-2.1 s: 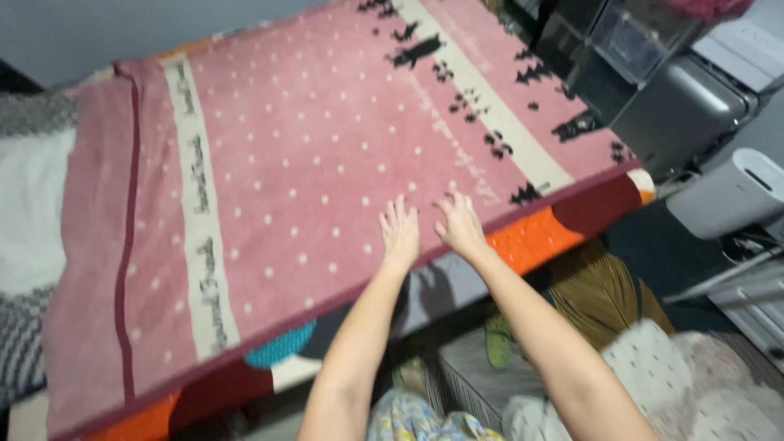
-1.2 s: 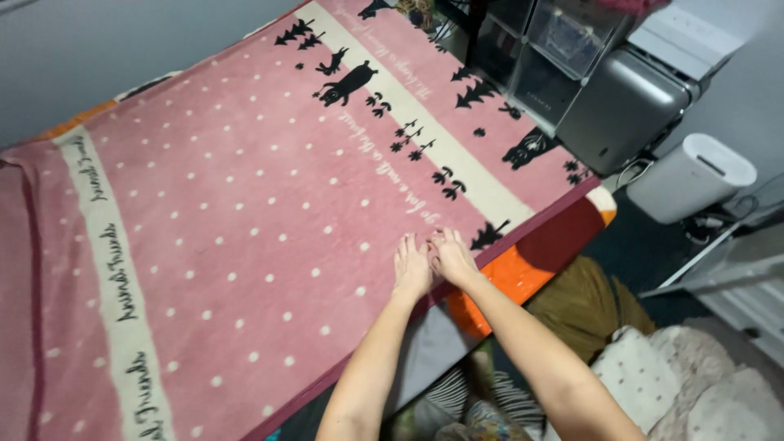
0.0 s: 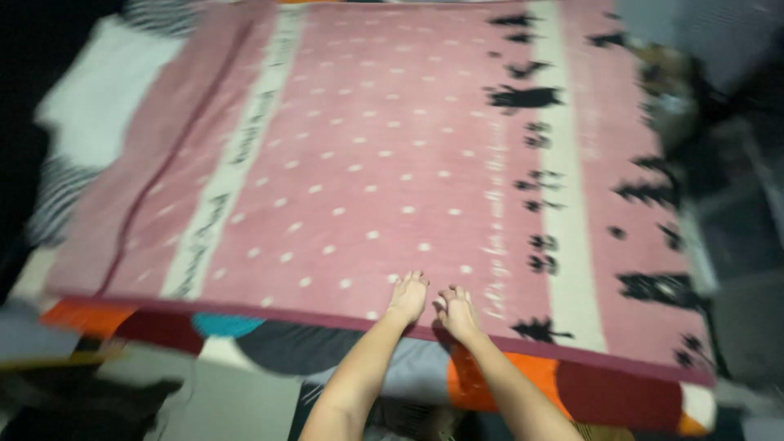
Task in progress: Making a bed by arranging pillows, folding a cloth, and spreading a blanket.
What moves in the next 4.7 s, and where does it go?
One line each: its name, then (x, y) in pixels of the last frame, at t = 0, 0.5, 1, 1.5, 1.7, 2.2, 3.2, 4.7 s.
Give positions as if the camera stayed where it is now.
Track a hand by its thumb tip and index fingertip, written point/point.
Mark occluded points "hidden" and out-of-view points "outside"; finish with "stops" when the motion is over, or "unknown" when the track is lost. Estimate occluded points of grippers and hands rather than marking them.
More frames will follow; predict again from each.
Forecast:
left hand: (421, 293)/(426, 282) (241, 361)/(238, 341) (103, 429)/(87, 418) (82, 344)/(77, 335) (91, 322)/(90, 306) (206, 319)/(215, 296) (215, 386)/(227, 365) (162, 110)/(169, 106)
right hand: (440, 306)/(439, 290) (254, 357)/(241, 334) (103, 431)/(60, 426) (81, 355)/(51, 335) (85, 330)/(65, 303) (203, 327)/(207, 293) (212, 391)/(221, 362) (181, 128)/(186, 111)

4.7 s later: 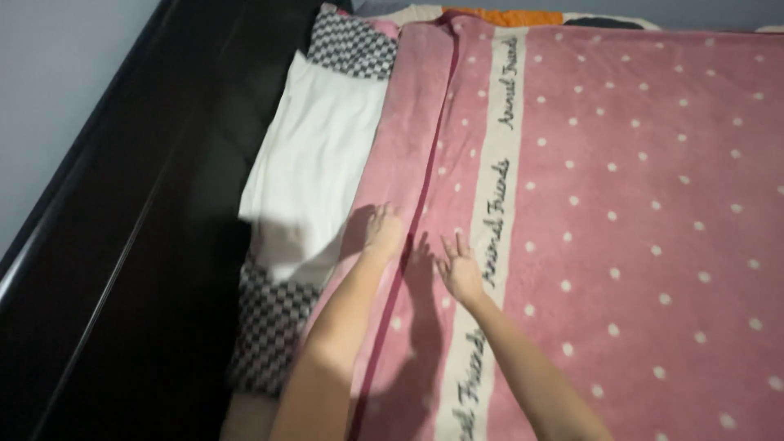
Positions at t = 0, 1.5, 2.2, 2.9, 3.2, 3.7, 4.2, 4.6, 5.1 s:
left hand: (397, 225)/(399, 216) (383, 220)/(382, 200) (525, 415)/(531, 393) outside outside unknown
right hand: (436, 261)/(443, 235) (413, 255)/(416, 232) (524, 412)/(543, 387) outside outside unknown

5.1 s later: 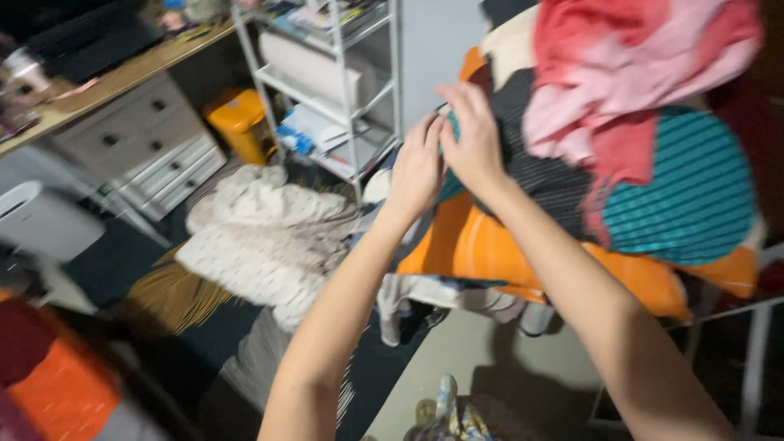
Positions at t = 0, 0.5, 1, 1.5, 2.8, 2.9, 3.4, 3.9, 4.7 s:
pink and coral fringed cloth: (631, 74) (622, 70) (494, 88) (184, 212) outside outside outside outside hidden
left hand: (440, 153)/(441, 114) (626, 48)/outside (451, 34)/(453, 22) (144, 186)/(147, 177) outside outside outside outside (381, 310)/(400, 302)
right hand: (446, 122)/(439, 90) (651, 25)/outside (493, 24)/outside (165, 217)/(150, 152) outside outside outside outside (377, 362)/(398, 370)

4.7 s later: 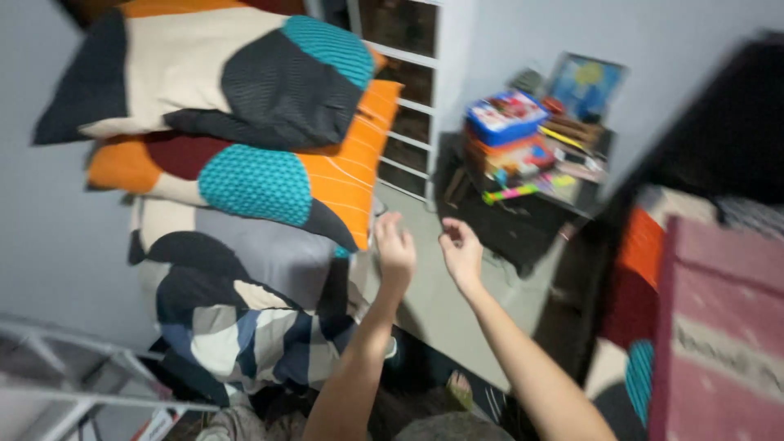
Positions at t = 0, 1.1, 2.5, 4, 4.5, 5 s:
black and cream patterned pillow: (208, 74) (233, 60) outside outside outside outside
left hand: (406, 229)/(400, 211) (248, 89)/(223, 134) (335, 41)/outside outside outside outside
right hand: (443, 233)/(445, 218) (355, 138)/(358, 133) outside outside outside outside

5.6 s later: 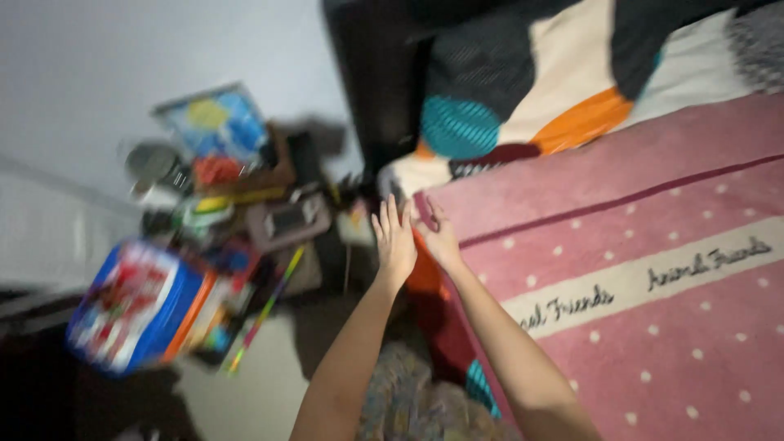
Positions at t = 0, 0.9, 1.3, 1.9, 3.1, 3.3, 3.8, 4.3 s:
left hand: (406, 236)/(404, 202) (360, 248)/(336, 223) (517, 190)/(525, 147) (759, 267)/outside (597, 331)/(621, 304) (458, 326)/(457, 302) outside outside
right hand: (413, 219)/(429, 196) (343, 242)/(348, 217) (511, 171)/(532, 149) (783, 239)/outside (636, 335)/(641, 311) (472, 330)/(474, 303) outside outside

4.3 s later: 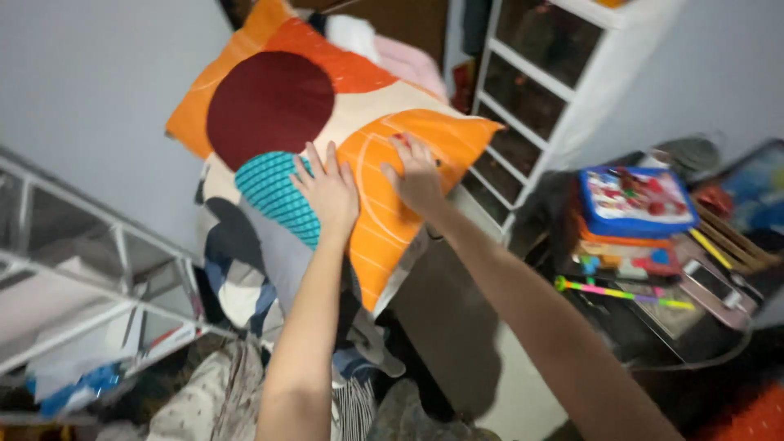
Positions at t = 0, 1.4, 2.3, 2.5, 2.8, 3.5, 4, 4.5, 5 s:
orange pillow with maroon circle: (325, 141) (384, 118) outside outside outside outside outside outside outside
left hand: (349, 162)/(331, 139) (267, 118)/(293, 106) outside outside outside outside outside outside outside
right hand: (384, 159)/(393, 131) (491, 8)/(498, 35) outside outside outside outside outside outside outside

